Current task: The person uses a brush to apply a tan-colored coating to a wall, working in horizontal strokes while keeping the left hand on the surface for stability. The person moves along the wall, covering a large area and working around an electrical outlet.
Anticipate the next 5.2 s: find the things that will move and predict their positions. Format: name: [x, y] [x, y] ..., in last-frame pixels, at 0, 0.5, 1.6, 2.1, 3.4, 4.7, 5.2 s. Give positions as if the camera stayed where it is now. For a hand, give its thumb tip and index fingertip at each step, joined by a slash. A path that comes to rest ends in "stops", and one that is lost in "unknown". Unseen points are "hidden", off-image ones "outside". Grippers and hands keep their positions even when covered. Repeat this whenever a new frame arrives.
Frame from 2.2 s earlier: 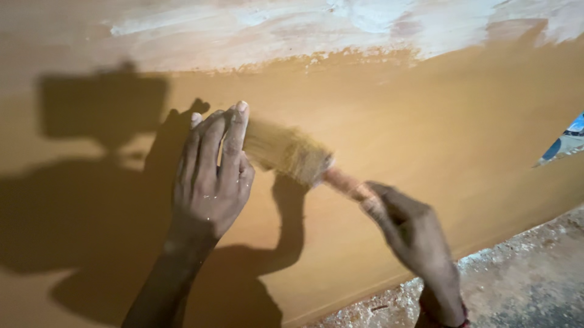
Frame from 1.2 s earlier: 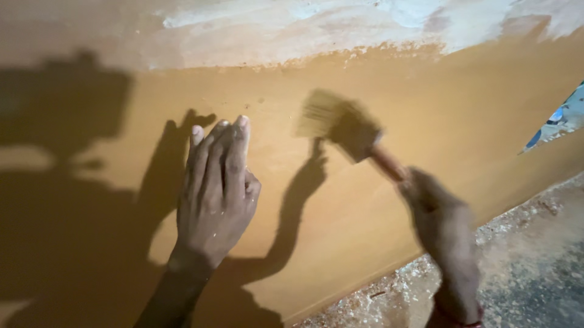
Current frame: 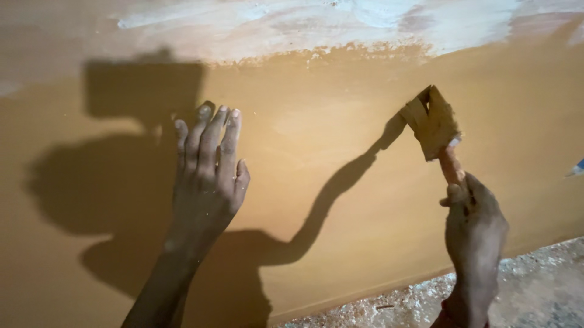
wooden-handled paintbrush: [445, 150] [437, 154] [198, 188] [306, 130] [312, 151] [157, 204] [351, 183]
left hand: [239, 162]/[233, 116] [236, 169]/[221, 120] [52, 173]/[9, 136] [63, 146]/[34, 98] [62, 157]/[40, 112] [18, 166]/outside [67, 175]/[54, 132]
right hand: [456, 186]/[464, 175] [442, 181]/[447, 173] [209, 228]/[207, 230] [327, 160]/[331, 158] [314, 183]/[312, 182] [170, 244]/[171, 254] [340, 211]/[338, 216]

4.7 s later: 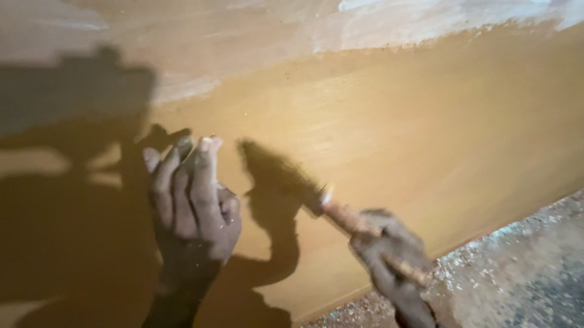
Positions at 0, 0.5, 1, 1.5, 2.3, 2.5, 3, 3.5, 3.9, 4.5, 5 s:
wooden-handled paintbrush: [323, 202] [503, 158] [404, 194] [460, 185] [501, 173] [421, 173] [305, 184] [293, 182] [314, 192] [280, 219] [447, 194]
left hand: [208, 175]/[200, 140] [239, 181]/[244, 131] [278, 190]/[283, 141] [268, 190]/[283, 139] [240, 189]/[241, 158] [180, 204]/[172, 184] [43, 172]/[24, 161] [36, 167]/[8, 124] [76, 177]/[25, 134] [81, 179]/[48, 142] [134, 231]/[109, 190]
right hand: [357, 242]/[361, 251] [491, 187]/[488, 193] [427, 224]/[429, 226] [469, 214]/[467, 216] [512, 197]/[514, 201] [428, 206]/[428, 214] [331, 222]/[333, 227] [311, 219]/[313, 226] [342, 233]/[342, 239] [305, 254]/[312, 258] [446, 228]/[450, 229]

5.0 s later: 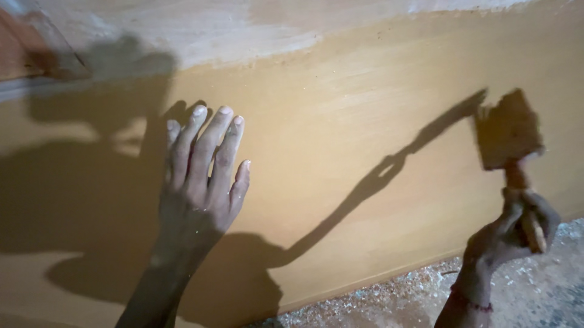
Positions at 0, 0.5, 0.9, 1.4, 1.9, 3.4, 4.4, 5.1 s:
wooden-handled paintbrush: [514, 164] [322, 223] [487, 183] [346, 233] [509, 191] [246, 214] [93, 236] [311, 187]
left hand: [245, 161]/[237, 120] [250, 160]/[265, 135] [252, 170]/[254, 159] [286, 175]/[272, 185] [273, 176]/[274, 158] [91, 234]/[24, 200] outside [56, 239]/outside
right hand: [510, 197]/[514, 198] [353, 244]/[356, 239] [498, 218]/[501, 221] [368, 263]/[374, 256] [502, 219]/[504, 221] [254, 253]/[263, 255] [137, 279]/[134, 275] [294, 233]/[297, 234]

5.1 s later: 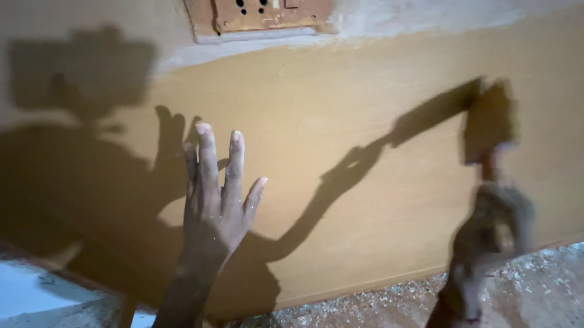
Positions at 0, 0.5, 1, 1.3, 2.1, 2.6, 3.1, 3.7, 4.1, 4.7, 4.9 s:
wooden-handled paintbrush: [490, 155] [312, 196] [486, 185] [312, 237] [542, 199] [448, 193] [293, 213] [206, 213] [361, 202] [266, 179] [371, 184]
left hand: [262, 181]/[234, 139] [250, 190]/[236, 163] [288, 191]/[273, 144] [281, 191]/[275, 157] [344, 194]/[342, 157] [275, 216]/[261, 177] [158, 241]/[128, 205] [83, 252]/[41, 223] [115, 240]/[80, 206] [94, 240]/[50, 206] [92, 239]/[47, 204]
right hand: [463, 197]/[466, 198] [341, 241]/[346, 232] [477, 226]/[482, 223] [346, 272]/[347, 255] [530, 234]/[530, 235] [444, 225]/[445, 225] [287, 254]/[289, 254] [230, 250]/[227, 241] [333, 238]/[343, 229] [291, 216]/[287, 215] [381, 217]/[375, 217]

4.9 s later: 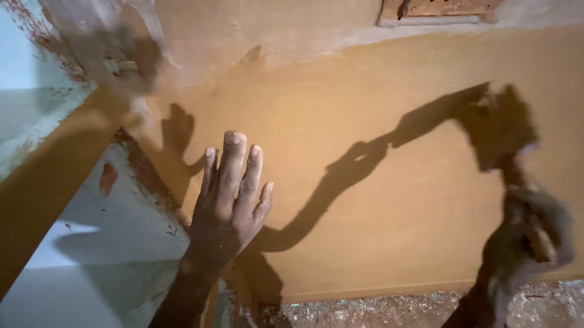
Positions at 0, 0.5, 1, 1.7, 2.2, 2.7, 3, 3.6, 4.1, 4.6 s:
wooden-handled paintbrush: [511, 159] [266, 153] [529, 141] [366, 139] [440, 172] [418, 188] [464, 201] [247, 217] [248, 218] [397, 207]
left hand: [267, 183]/[254, 146] [245, 187]/[229, 160] [251, 185]/[235, 141] [282, 188]/[254, 139] [293, 196]/[278, 150] [281, 190]/[268, 151] [278, 195]/[265, 154] [219, 210]/[209, 184] [216, 212]/[203, 179] [214, 210]/[192, 173]
right hand: [521, 190]/[513, 190] [292, 199]/[289, 191] [531, 164]/[526, 161] [388, 179]/[390, 179] [450, 217]/[444, 210] [434, 228]/[431, 223] [453, 231]/[457, 231] [268, 245]/[269, 234] [267, 245]/[266, 241] [384, 235]/[377, 231]

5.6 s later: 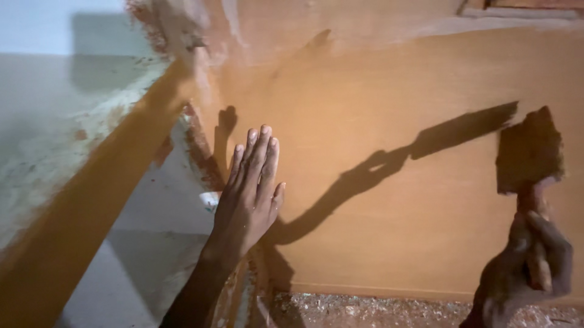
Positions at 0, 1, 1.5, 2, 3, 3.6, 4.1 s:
wooden-handled paintbrush: [531, 189] [540, 207] [500, 214] [554, 222] [559, 234] outside outside
left hand: [282, 182]/[272, 138] [374, 179]/[383, 134] [419, 180]/[436, 138] [473, 198]/[494, 153] [556, 183]/outside outside outside
right hand: [478, 206]/[479, 208] [534, 245]/[529, 240] [511, 251]/[512, 249] [556, 258]/[562, 252] outside outside outside

